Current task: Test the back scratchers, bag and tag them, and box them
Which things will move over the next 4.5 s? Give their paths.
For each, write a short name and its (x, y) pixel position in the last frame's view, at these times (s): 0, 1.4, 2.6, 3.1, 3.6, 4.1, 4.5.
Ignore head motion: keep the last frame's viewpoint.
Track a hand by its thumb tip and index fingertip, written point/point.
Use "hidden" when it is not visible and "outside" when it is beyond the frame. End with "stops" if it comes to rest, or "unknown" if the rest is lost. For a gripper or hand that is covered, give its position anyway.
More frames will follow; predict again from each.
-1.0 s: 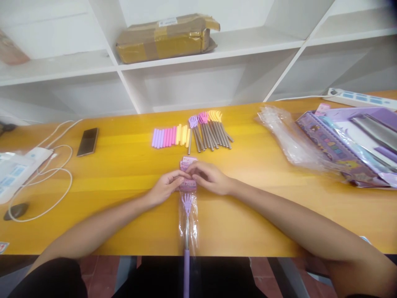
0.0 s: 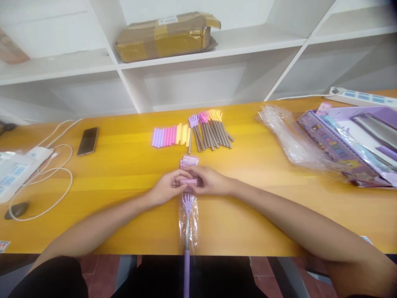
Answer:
bagged purple back scratcher: (187, 233) (188, 236) (200, 230) outside hidden hidden hidden
pink header tag: (189, 181) (191, 187) (206, 176) outside hidden hidden hidden
left hand: (190, 185)/(192, 179) (190, 195)/(196, 186) (190, 190)/(194, 178) (188, 187)/(196, 181) (190, 189)/(197, 185) (192, 198)/(195, 196) (189, 201)/(192, 198)
right hand: (187, 191)/(181, 177) (194, 194)/(184, 187) (202, 220)/(201, 214) outside unknown

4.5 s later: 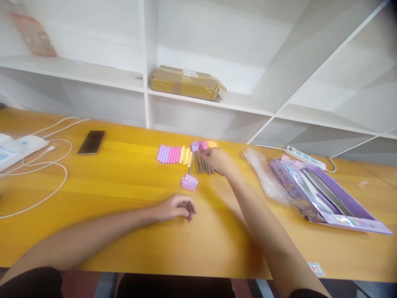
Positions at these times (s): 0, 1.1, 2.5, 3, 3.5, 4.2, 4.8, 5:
purple telescopic back scratcher: hidden (205, 151) (205, 180) (205, 176) (202, 176) (201, 172) (191, 174) (190, 174)
purple handle grip: hidden (159, 153) (176, 182) (175, 178) (176, 177) (176, 173) (167, 175) (166, 175)
left hand: (192, 216)/(194, 214) (157, 158)/(160, 154) (176, 183)/(175, 183) (173, 180)/(173, 180) (172, 180)/(178, 176) (171, 178)/(180, 173) (167, 174)/(170, 170) (165, 173)/(168, 168)
right hand: (203, 154)/(208, 158) (201, 153)/(205, 157) (210, 174)/(205, 178) (212, 172)/(205, 175) (210, 173)/(202, 176) (226, 161)/(219, 164) (217, 166)/(213, 171) (212, 172)/(211, 171)

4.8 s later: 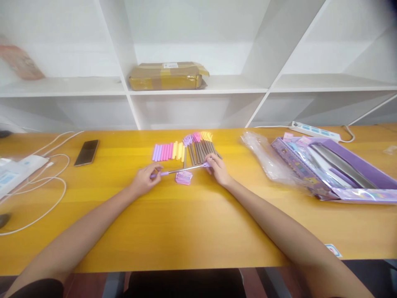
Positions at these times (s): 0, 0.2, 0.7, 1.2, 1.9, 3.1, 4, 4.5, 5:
purple telescopic back scratcher: (183, 170) (182, 170) (178, 176) (178, 181) (178, 187) (178, 185) (185, 177) (185, 159) (186, 147)
purple handle grip: (159, 174) (158, 174) (159, 178) (160, 183) (162, 189) (165, 187) (159, 166) (157, 158) hidden
left hand: (159, 173)/(161, 169) (157, 172)/(159, 167) (157, 175)/(159, 170) (158, 181)/(161, 176) (160, 188)/(164, 182) (163, 185)/(167, 180) (176, 180)/(180, 180) (158, 160)/(158, 161) (130, 148)/(129, 150)
right hand: (207, 157)/(206, 163) (203, 164)/(203, 163) (198, 178)/(198, 166) (196, 184)/(195, 172) (193, 188)/(194, 180) (192, 188)/(192, 179) (193, 180)/(190, 177) (214, 159)/(209, 158) (244, 146)/(241, 145)

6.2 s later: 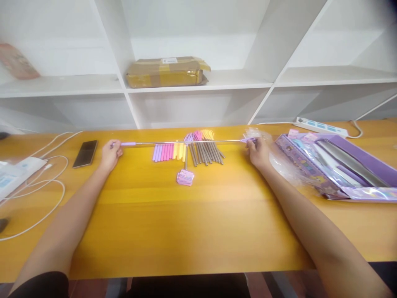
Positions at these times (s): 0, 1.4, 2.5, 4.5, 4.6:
purple telescopic back scratcher: (184, 142) (184, 165) (182, 161) (185, 143) (185, 144)
purple handle grip: hidden (168, 164) (157, 159) (120, 146) (119, 146)
right hand: (247, 140)/(249, 144) (201, 163)/(205, 176) (200, 162)/(205, 168) (252, 135)/(250, 148) (252, 135)/(250, 148)

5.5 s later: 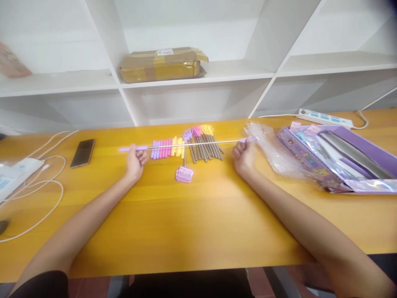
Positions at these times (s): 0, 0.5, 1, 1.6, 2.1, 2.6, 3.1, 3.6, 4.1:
purple telescopic back scratcher: (189, 145) (181, 170) (180, 176) (182, 140) (180, 142) (179, 142) (180, 142) (180, 142) (174, 179)
purple handle grip: (133, 149) (164, 172) (161, 180) (121, 145) (112, 148) (111, 147) (112, 147) (110, 147) (156, 180)
left hand: (131, 139)/(137, 157) (166, 165)/(169, 185) (176, 169)/(170, 187) (132, 137)/(128, 150) (120, 137)/(118, 149) (113, 135)/(117, 149) (117, 135)/(118, 149) (118, 137)/(117, 149) (179, 168)/(174, 180)
right hand: (247, 133)/(245, 150) (203, 162)/(205, 178) (193, 167)/(201, 180) (231, 131)/(238, 146) (245, 128)/(246, 143) (243, 129)/(246, 142) (243, 129)/(246, 142) (243, 128)/(246, 142) (188, 171)/(194, 189)

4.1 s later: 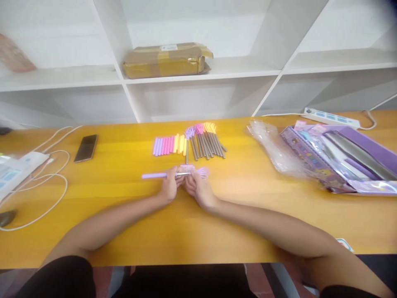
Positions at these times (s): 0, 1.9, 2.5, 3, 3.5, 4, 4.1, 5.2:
purple telescopic back scratcher: (176, 175) (202, 192) (202, 191) (202, 193) (202, 201) (190, 174) (189, 173) (209, 155)
purple handle grip: (158, 175) (214, 208) (214, 207) (214, 209) (214, 213) hidden hidden (226, 157)
small clear plastic bag: hidden (274, 138) (292, 126) (309, 115) (180, 160) (176, 154) (175, 154) (155, 142)
left hand: (181, 164)/(176, 176) (198, 189)/(198, 184) (199, 184)/(199, 186) (199, 184)/(200, 187) (194, 193)/(194, 194) (187, 167)/(190, 169) (185, 167)/(188, 169) (167, 148)/(161, 140)
right hand: (191, 167)/(196, 185) (275, 131)/(276, 131) unknown

